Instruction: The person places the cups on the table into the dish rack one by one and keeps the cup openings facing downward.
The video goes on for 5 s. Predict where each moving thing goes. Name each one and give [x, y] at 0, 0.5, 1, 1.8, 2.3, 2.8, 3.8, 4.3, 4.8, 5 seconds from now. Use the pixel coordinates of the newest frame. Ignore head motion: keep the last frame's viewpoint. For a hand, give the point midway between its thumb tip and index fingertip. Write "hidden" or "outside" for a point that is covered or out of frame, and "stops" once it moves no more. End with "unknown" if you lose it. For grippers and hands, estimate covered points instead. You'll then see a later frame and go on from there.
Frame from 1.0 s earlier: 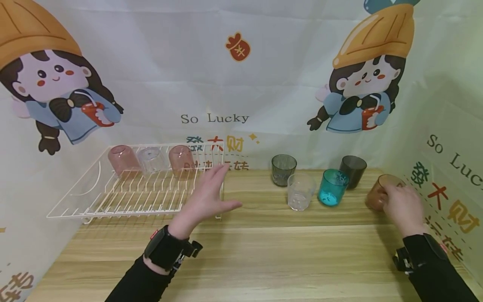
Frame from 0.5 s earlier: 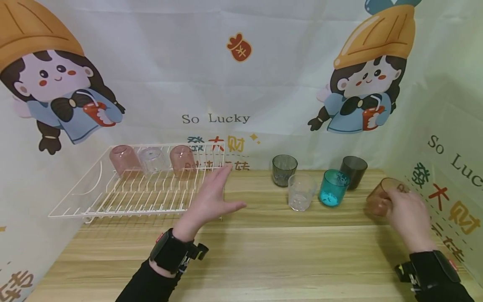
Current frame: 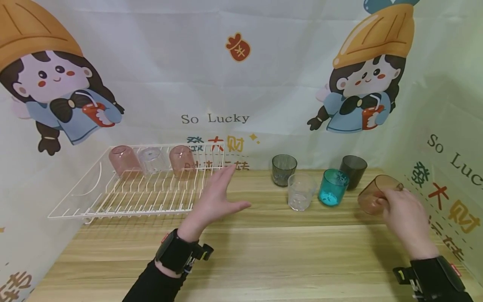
tall pink translucent glass: [378, 195] [371, 189] [353, 180] [324, 173] [313, 171] [299, 169] [281, 173] stops
left hand: [237, 181] [242, 182] [245, 181] [250, 180] [253, 179] [255, 176] [260, 173] stops
right hand: [363, 194] [357, 191] [343, 186] [318, 178] [308, 176] [298, 175] [287, 177] [285, 178] stops

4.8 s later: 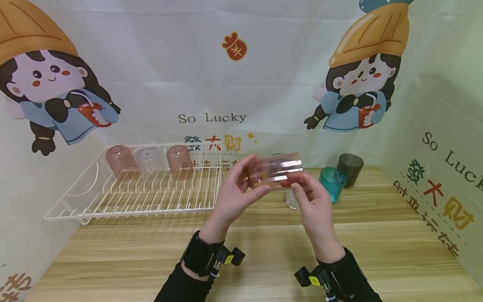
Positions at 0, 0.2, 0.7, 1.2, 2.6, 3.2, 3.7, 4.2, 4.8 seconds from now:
tall pink translucent glass: [275, 171] [275, 172] [273, 172] [271, 172] [255, 169] [245, 168] [240, 167] [234, 163] [225, 157]
left hand: [256, 170] [256, 170] [255, 170] [253, 169] [237, 166] [229, 165] [224, 162] [220, 158] [213, 151]
right hand: [281, 176] [281, 177] [281, 179] [283, 178] [287, 182] [286, 189] [286, 195] [289, 199] [294, 202]

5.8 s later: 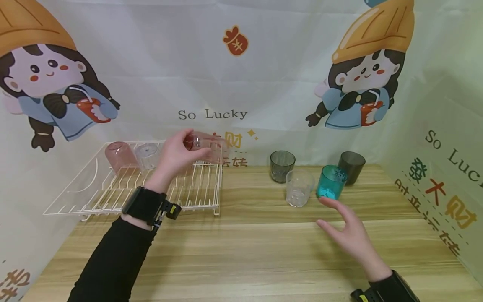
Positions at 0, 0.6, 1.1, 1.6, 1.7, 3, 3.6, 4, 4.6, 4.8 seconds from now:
left hand: [200, 141] [197, 145] [199, 145] [202, 149] [202, 150] [207, 155] [209, 150] [208, 144] [208, 138] [210, 139]
right hand: [308, 204] [311, 205] [312, 206] [314, 201] [314, 200] [311, 200] [309, 199] [305, 195] [300, 190] [299, 191]

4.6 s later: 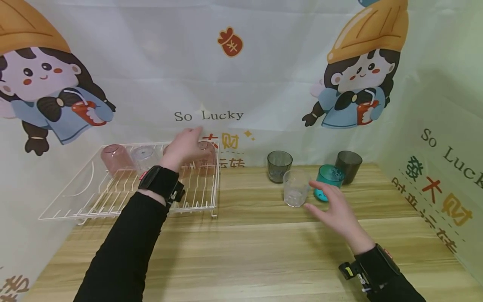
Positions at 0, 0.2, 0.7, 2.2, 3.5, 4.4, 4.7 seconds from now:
left hand: [205, 139] [207, 140] [214, 145] [229, 168] [237, 181] [240, 185] [241, 186]
right hand: [297, 190] [296, 191] [296, 190] [290, 186] [281, 187] stops

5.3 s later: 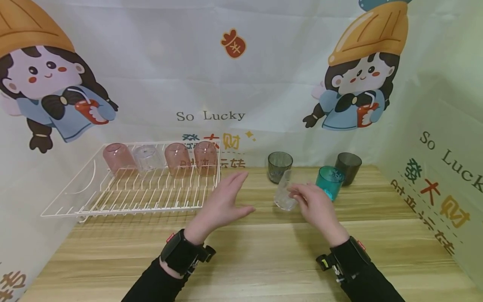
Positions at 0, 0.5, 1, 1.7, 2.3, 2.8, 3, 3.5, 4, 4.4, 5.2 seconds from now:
clear faceted glass: [291, 191] [288, 188] [285, 185] [282, 175] [278, 174] [277, 175] [276, 175] [276, 174] [274, 175] [270, 175] [261, 175]
left hand: [245, 187] [248, 187] [251, 184] [254, 180] [258, 178] [259, 177] [258, 176] [259, 175] [257, 175] [253, 175] [244, 174]
right hand: [283, 189] [284, 188] [282, 185] [285, 176] [285, 176] [284, 177] [284, 177] [283, 177] [281, 178] [283, 180] [287, 183]

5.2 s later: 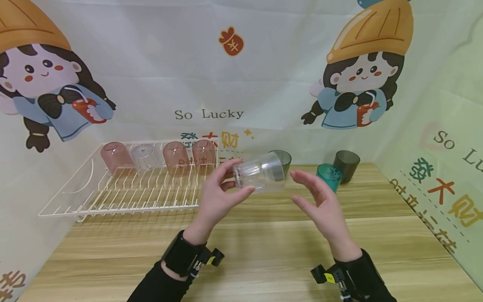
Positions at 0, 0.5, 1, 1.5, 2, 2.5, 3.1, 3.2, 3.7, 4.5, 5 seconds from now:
clear faceted glass: [260, 174] [251, 174] [242, 174] [228, 174] [213, 173] [200, 173] [187, 174] [186, 174] [174, 176] [150, 179] [136, 178]
left hand: [242, 173] [234, 172] [226, 172] [213, 171] [199, 171] [187, 171] [176, 171] [174, 172] [163, 174] [142, 174] [131, 171]
right hand: [285, 182] [288, 184] [291, 187] [292, 191] [296, 193] [300, 195] [304, 196] [305, 196] [308, 199] [316, 204] [320, 204]

